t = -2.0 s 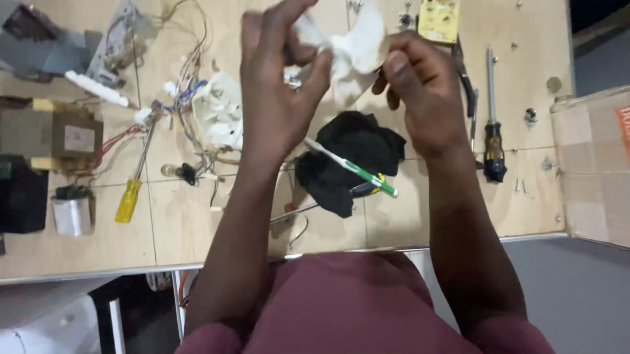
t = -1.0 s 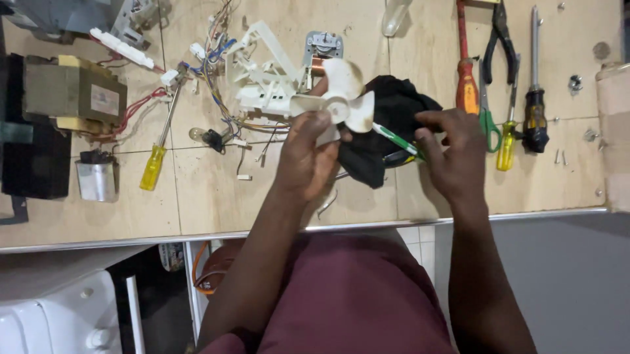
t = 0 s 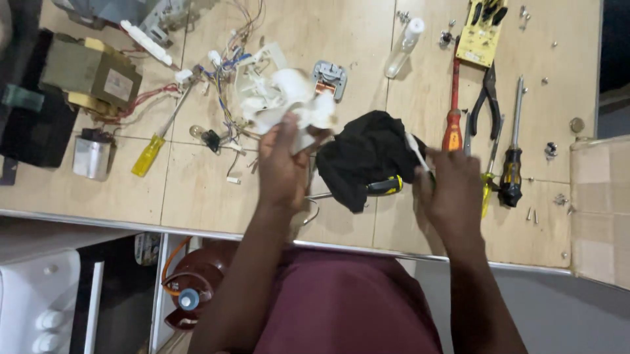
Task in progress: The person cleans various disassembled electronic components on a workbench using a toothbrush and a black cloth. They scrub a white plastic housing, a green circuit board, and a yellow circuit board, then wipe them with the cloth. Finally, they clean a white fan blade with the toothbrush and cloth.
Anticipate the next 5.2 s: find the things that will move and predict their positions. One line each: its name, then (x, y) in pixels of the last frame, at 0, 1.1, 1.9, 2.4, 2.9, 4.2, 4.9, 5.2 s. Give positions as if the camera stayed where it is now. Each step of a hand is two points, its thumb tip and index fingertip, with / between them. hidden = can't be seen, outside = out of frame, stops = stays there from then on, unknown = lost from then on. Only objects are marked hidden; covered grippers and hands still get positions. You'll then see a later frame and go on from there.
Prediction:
white plastic fan blade: (298, 110) (368, 85) (365, 80) (365, 76) (364, 75) (372, 88) (373, 91) (366, 87)
green and white toothbrush: (425, 165) (444, 171) stops
small clear bottle with white cap: (404, 48) (462, 96) (452, 71) (432, 55) (434, 48) stops
black cloth: (364, 157) (364, 157) (364, 157) (364, 157) (364, 157) (389, 133) (382, 145) (371, 146)
left hand: (291, 115)/(303, 119) (351, 91)/(365, 90) (347, 81)/(377, 80) (347, 78)/(372, 83) (350, 75)/(376, 78) (364, 86)/(374, 100) (360, 85)/(363, 106) (360, 84)/(361, 105)
right hand: (420, 168)/(428, 147) (465, 95)/(467, 73) (419, 90)/(442, 63) (412, 66)/(428, 56) (406, 104)/(422, 98) (393, 103)/(403, 88) (384, 107)/(404, 96) (373, 118)/(386, 112)

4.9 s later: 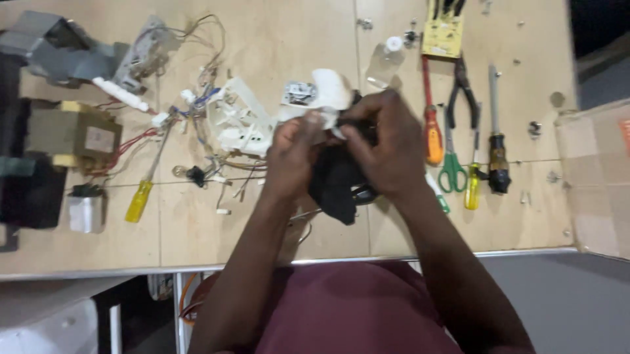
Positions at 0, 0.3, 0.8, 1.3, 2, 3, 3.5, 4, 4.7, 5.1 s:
white plastic fan blade: (326, 115) (320, 112) (312, 113) (312, 108) (302, 125) (329, 130) (330, 129) (328, 127) (323, 129) (321, 141)
small clear bottle with white cap: (385, 62) (385, 62) (385, 62) (385, 62) (385, 62) (392, 102) (387, 101) (391, 102) (375, 79) (384, 89)
black cloth: (343, 167) (335, 168) (340, 161) (348, 156) (350, 169) stops
left hand: (312, 112)/(320, 131) (312, 111)/(318, 130) (302, 106)/(313, 118) (297, 104)/(307, 121) (298, 122)/(301, 131) (330, 124)/(310, 147) (332, 124)/(312, 146) (327, 121)/(319, 144) (319, 127)/(325, 137) (317, 138)/(320, 148)
right hand: (341, 128)/(357, 115) (333, 140)/(345, 132) (342, 129)/(329, 123) (370, 115)/(362, 109) (383, 99)/(411, 70) (406, 95)/(392, 81) (411, 89)/(391, 78) (414, 102)/(395, 79) (370, 99)/(372, 73) (374, 104)/(388, 83)

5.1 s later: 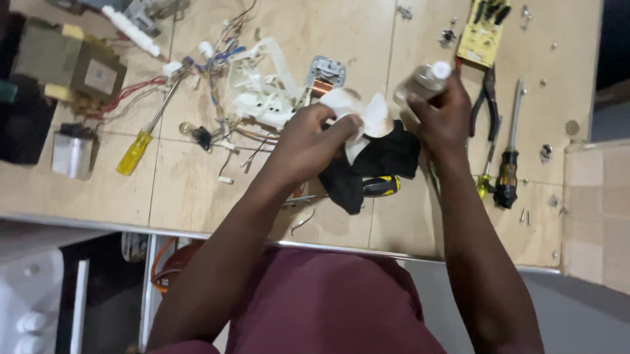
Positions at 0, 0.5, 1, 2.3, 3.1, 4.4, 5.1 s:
white plastic fan blade: (355, 123) (350, 130) (355, 137) (350, 155) (345, 155) (351, 155) (353, 154)
green and white toothbrush: (434, 179) (434, 179) (432, 181) (396, 182) (406, 175) (421, 162) (397, 169)
left hand: (355, 119)/(351, 131) (357, 126)/(350, 140) (358, 137)/(344, 156) (353, 155)/(329, 175) (354, 158)/(335, 177) (361, 154)/(336, 168) (358, 159)/(327, 170)
right hand: (409, 96)/(427, 78) (439, 130)/(464, 119) (437, 199)/(446, 167) (409, 185)/(406, 171) (406, 181)/(401, 165) (422, 167)/(418, 156) (411, 170)/(404, 160)

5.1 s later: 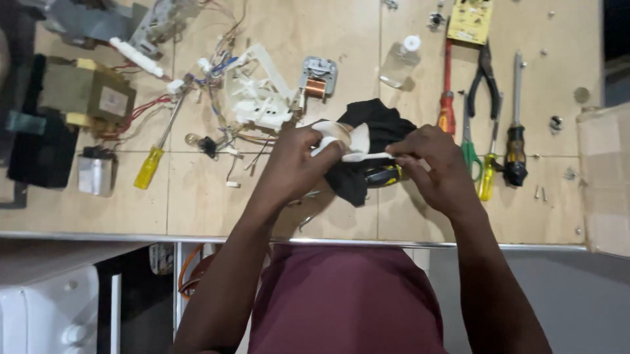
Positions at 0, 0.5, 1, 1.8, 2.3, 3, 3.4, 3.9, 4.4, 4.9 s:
white plastic fan blade: (342, 144) (346, 146) (339, 146) (356, 141) (362, 148) (355, 131) (358, 124) (370, 139) (369, 127) (350, 117)
green and white toothbrush: (390, 155) (395, 151) (400, 134) (416, 147) (410, 129) (417, 138) (424, 144) (425, 128) (445, 126) (459, 86)
left hand: (346, 148)/(320, 163) (346, 152)/(319, 165) (338, 147)/(312, 159) (361, 144)/(331, 155) (361, 152)/(331, 140) (354, 137)/(325, 138) (366, 125)/(333, 128) (373, 150)/(373, 111) (369, 162)/(354, 110) (347, 112)/(352, 106)
right hand: (404, 154)/(397, 146) (407, 148)/(401, 142) (407, 141)/(399, 131) (423, 148)/(414, 141) (425, 137)/(413, 128) (426, 144)/(416, 136) (430, 150)/(422, 141) (394, 132)/(403, 128) (402, 127)/(406, 140) (413, 84)/(435, 68)

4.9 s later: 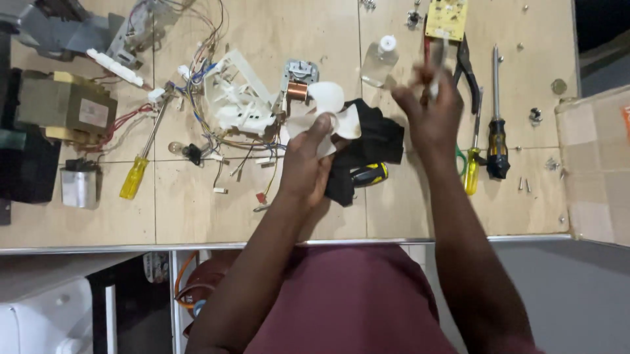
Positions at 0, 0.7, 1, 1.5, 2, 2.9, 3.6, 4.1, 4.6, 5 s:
white plastic fan blade: (329, 121) (325, 116) (325, 118) (308, 103) (301, 96) (319, 126) (321, 122) (310, 114) (309, 109) (295, 105)
green and white toothbrush: (434, 87) (403, 124) (393, 132) (396, 56) (407, 60) (381, 127) (385, 134) (385, 132) (364, 143) (365, 145)
small clear bottle with white cap: (380, 61) (398, 94) (393, 90) (378, 59) (381, 55) stops
left hand: (325, 116)/(331, 110) (314, 119)/(333, 118) (311, 118)/(339, 112) (297, 110)/(315, 99) (290, 103)/(309, 89) (309, 123)/(323, 131) (309, 120)/(322, 123) (295, 110)/(305, 124) (297, 103)/(307, 122) (298, 105)/(310, 95)
right hand: (388, 87)/(411, 69) (409, 84)/(384, 73) (407, 74)/(382, 72) (366, 69)/(385, 55) (375, 74)/(412, 44) (407, 134)/(387, 124) (399, 137)/(386, 128) (404, 137)/(388, 129) (389, 140)/(370, 136) (389, 149)/(376, 140)

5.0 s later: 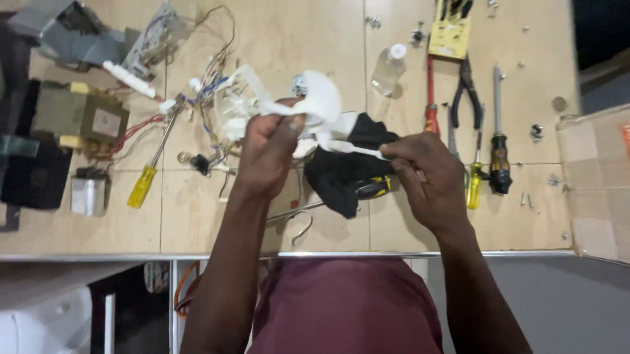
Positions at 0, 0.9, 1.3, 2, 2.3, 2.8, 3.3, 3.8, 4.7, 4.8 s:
white plastic fan blade: (310, 113) (312, 114) (302, 106) (315, 112) (346, 134) (339, 123) (308, 109) (299, 92) (309, 103) (300, 94)
green and white toothbrush: (376, 153) (387, 131) (365, 145) (378, 160) (446, 114) (419, 113) (381, 140) (352, 134) (378, 112) (368, 124)
left hand: (313, 113)/(324, 104) (298, 115)/(312, 107) (299, 106)/(309, 114) (309, 104)/(318, 114) (347, 138)/(355, 128) (324, 128)/(328, 107) (295, 106)/(303, 93) (288, 106)/(285, 88) (292, 92)/(300, 89) (286, 94)/(296, 97)
right hand: (399, 158)/(387, 149) (403, 134)/(390, 121) (390, 152)/(379, 138) (401, 161)/(391, 148) (415, 129)/(412, 109) (376, 120)/(378, 119) (398, 156)/(389, 131) (359, 157)/(341, 123) (389, 139)/(370, 110) (390, 142)/(369, 118)

